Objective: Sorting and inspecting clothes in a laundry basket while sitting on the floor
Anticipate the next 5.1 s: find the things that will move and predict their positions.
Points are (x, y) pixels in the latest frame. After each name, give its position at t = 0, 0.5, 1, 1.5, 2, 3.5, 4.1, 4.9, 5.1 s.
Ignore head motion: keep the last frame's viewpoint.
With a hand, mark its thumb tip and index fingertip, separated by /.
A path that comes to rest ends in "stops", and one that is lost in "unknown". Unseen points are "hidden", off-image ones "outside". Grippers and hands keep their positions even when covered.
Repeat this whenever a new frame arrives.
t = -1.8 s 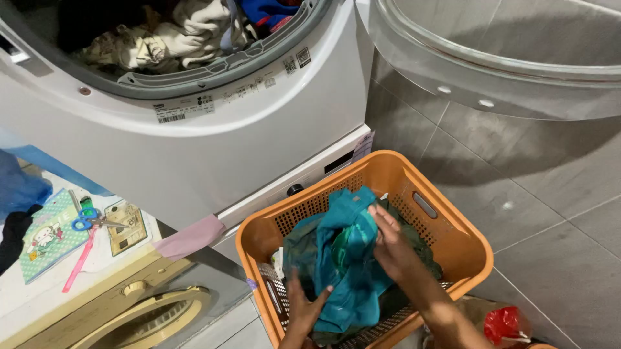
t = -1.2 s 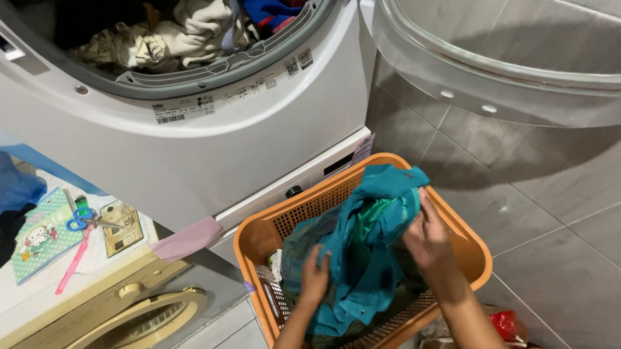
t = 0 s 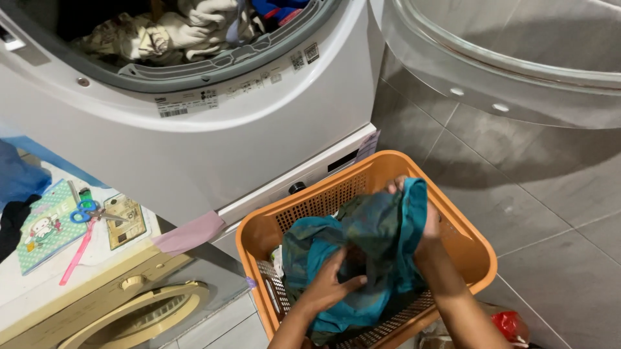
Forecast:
teal garment with green lining: (361, 252) (340, 267) (333, 255) (338, 275) (336, 273) (326, 273) (337, 274) stops
left hand: (367, 279)/(355, 241) (312, 244)/(328, 243) (351, 264)/(301, 241) (323, 257)/(330, 253) (319, 259)/(325, 249) (307, 252)/(323, 240) (302, 259)/(305, 242) (302, 228)/(318, 223) (293, 222)/(301, 220)
right hand: (406, 195)/(395, 186) (399, 219)/(387, 219) (353, 238)/(344, 234) (356, 252)/(359, 243) (357, 260)/(350, 246) (334, 259)/(340, 239) (358, 223)/(346, 227) (325, 239)/(332, 224) (334, 229)/(326, 223)

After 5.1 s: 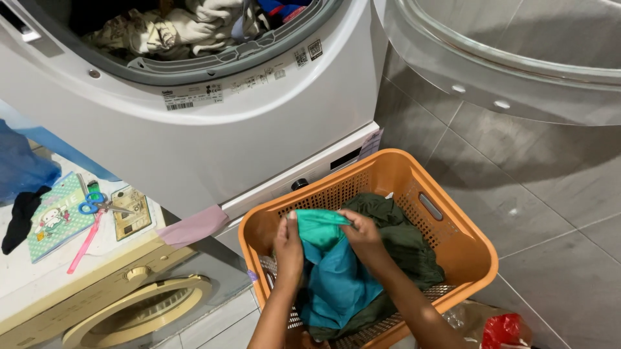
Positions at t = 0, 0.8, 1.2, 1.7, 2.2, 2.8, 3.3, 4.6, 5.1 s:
teal garment with green lining: (335, 269) (333, 266) (338, 259) (339, 260) (333, 257) (334, 266) (333, 262) (322, 258) (318, 253)
left hand: (295, 216)/(303, 215) (299, 204)/(312, 198) (295, 210)/(309, 202) (310, 230)/(297, 211) (293, 219)/(271, 204) (312, 233)/(325, 234) (311, 232)/(314, 207) (324, 240)/(299, 211) (274, 210)/(287, 209)
right hand: (335, 225)/(327, 218) (347, 199)/(331, 197) (349, 198)/(349, 194) (353, 196)/(351, 205) (353, 200)/(351, 212) (343, 210)/(348, 216) (348, 209)/(341, 212) (313, 200)/(310, 193) (338, 245)/(335, 235)

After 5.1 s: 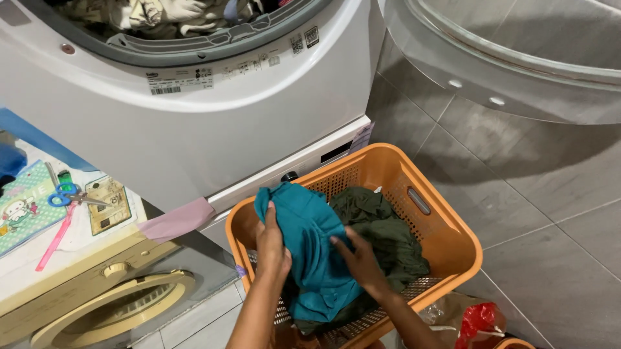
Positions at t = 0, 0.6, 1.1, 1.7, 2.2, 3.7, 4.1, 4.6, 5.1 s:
teal garment with green lining: (312, 250) (333, 259) (325, 256) (318, 255) (315, 258) (313, 265) stops
left hand: (268, 206)/(281, 205) (328, 248)/(326, 238) (300, 231)/(308, 222) (296, 231)/(304, 227) (289, 219)/(290, 219) (284, 241)/(294, 237) (305, 252)/(298, 249) (295, 236)/(305, 238) (314, 244)/(313, 238)
right hand: (333, 243)/(329, 232) (324, 206)/(323, 213) (357, 209)/(354, 202) (341, 246)/(343, 232) (337, 243)/(330, 234) (326, 244)/(321, 239) (343, 224)/(331, 225) (335, 232)/(339, 219) (329, 229)/(324, 232)

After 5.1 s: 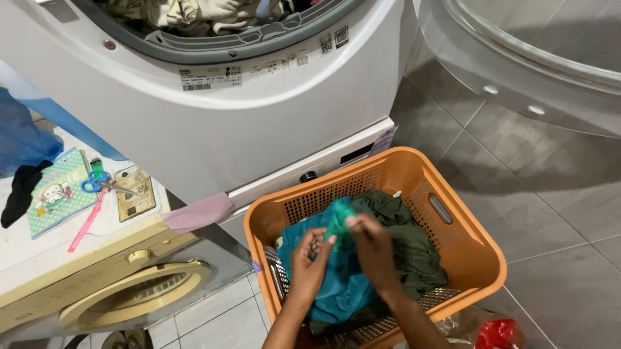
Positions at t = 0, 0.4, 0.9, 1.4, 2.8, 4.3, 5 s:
left hand: (335, 241)/(334, 235) (343, 250)/(315, 223) (341, 244)/(322, 236) (303, 230)/(313, 225) (314, 231)/(322, 215) (301, 223)/(309, 226) (353, 265)/(340, 231)
right hand: (352, 227)/(346, 230) (358, 217)/(350, 216) (353, 218)/(343, 221) (348, 233)/(351, 221) (344, 228)/(336, 222) (341, 233)/(332, 221) (396, 191)/(379, 193)

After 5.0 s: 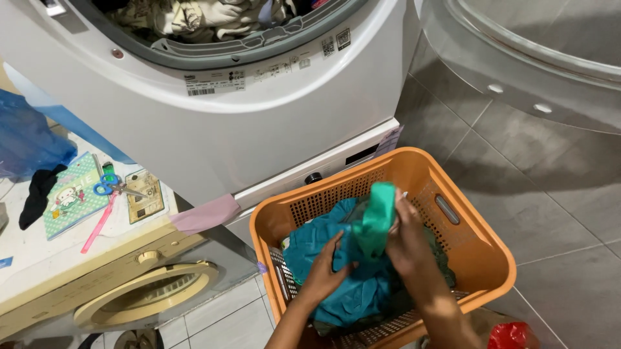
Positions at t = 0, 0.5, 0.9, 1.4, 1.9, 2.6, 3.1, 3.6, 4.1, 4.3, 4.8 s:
teal garment with green lining: (347, 262) (348, 249) (345, 242) (368, 204) (362, 229) (354, 240) (374, 250) (356, 254) (364, 250) (365, 249) (357, 256)
left hand: (356, 267)/(343, 232) (317, 211)/(327, 209) (293, 198)/(303, 189) (350, 241)/(334, 204) (329, 216)/(323, 229) (300, 217)/(309, 212) (366, 268)/(341, 227) (319, 216)/(333, 214) (312, 236)/(296, 218) (360, 268)/(325, 238) (317, 215)/(328, 220)
right hand: (398, 193)/(381, 195) (352, 251)/(375, 211) (380, 210)/(392, 214) (394, 147)/(404, 167) (327, 258)/(336, 213) (376, 243)/(371, 228) (401, 241)/(382, 230) (357, 265)/(369, 231) (397, 226)/(385, 235) (391, 227)/(376, 229) (391, 226)/(406, 201)

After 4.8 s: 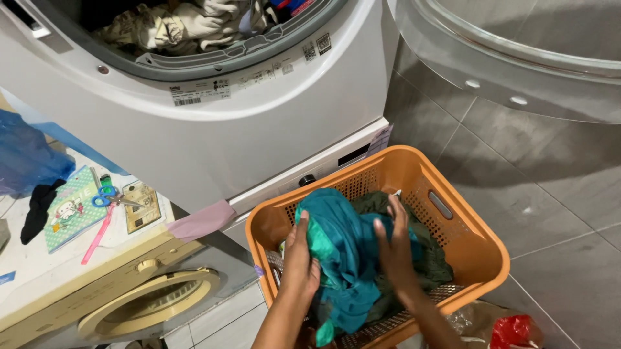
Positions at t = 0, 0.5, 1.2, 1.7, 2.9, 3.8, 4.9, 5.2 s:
teal garment with green lining: (344, 254) (345, 252) (367, 247) (350, 251) (337, 270) (349, 273) (337, 275) (337, 277)
left hand: (303, 216)/(315, 221) (296, 215)/(297, 227) (327, 260)/(325, 247) (337, 253)/(331, 233) (343, 258)/(334, 247) (311, 247)/(309, 245) (293, 239)/(309, 235) (299, 247)/(289, 231)
right hand: (377, 223)/(391, 198) (374, 230)/(364, 232) (431, 201)/(421, 210) (380, 224)/(360, 215) (350, 243)/(339, 241) (374, 233)/(369, 223) (342, 253)/(342, 249) (348, 235)/(344, 230)

